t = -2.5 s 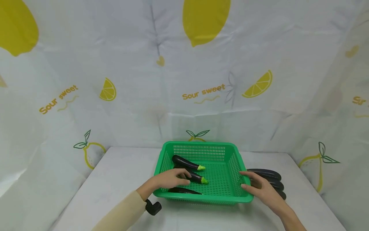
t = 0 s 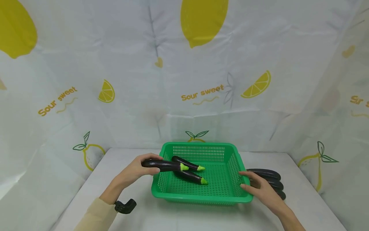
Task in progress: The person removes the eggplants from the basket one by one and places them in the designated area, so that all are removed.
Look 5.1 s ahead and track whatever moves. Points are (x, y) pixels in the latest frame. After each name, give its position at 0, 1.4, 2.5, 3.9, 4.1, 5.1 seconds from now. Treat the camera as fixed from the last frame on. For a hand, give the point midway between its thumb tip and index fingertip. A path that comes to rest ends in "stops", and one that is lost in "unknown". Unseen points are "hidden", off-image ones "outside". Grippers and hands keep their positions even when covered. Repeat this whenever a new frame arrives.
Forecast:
dark purple eggplant with green stem: (164, 166) (136, 161) (148, 169) stops
left hand: (164, 165) (135, 160) (149, 167) (163, 155) (168, 157) (194, 172)

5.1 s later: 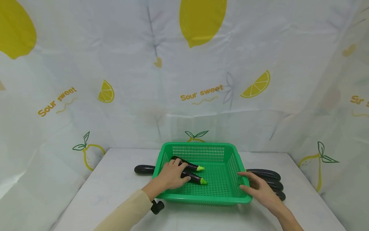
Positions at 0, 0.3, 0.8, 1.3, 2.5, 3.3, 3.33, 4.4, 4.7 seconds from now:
dark purple eggplant with green stem: (191, 177) (191, 177) (190, 177) (189, 178) (182, 170) (165, 163) (164, 163) (139, 160) (135, 162)
left hand: (193, 172) (195, 174) (193, 177) (192, 179) (182, 166) (164, 162) (163, 162) (137, 159) (133, 161)

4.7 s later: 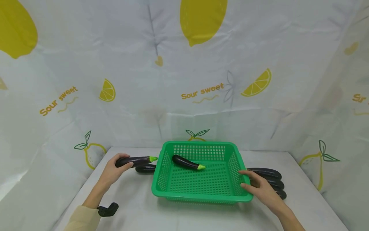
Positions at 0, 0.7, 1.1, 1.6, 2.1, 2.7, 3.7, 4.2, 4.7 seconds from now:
dark purple eggplant with green stem: (135, 161) (141, 172) (145, 177) (146, 178) (139, 176) stops
left hand: (134, 159) (140, 171) (147, 175) (146, 176) (142, 166) (159, 154) (193, 148) (196, 154) (196, 159)

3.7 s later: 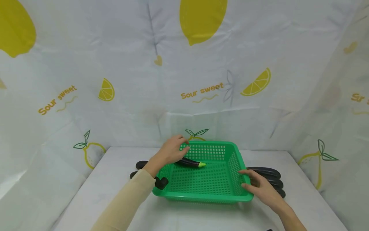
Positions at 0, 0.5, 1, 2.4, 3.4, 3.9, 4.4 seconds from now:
dark purple eggplant with green stem: (188, 162) (188, 162) (191, 163) (190, 163) (179, 156) (163, 157) (144, 158)
left hand: (194, 148) (197, 153) (196, 159) (196, 162) (181, 157) (165, 158) (144, 159)

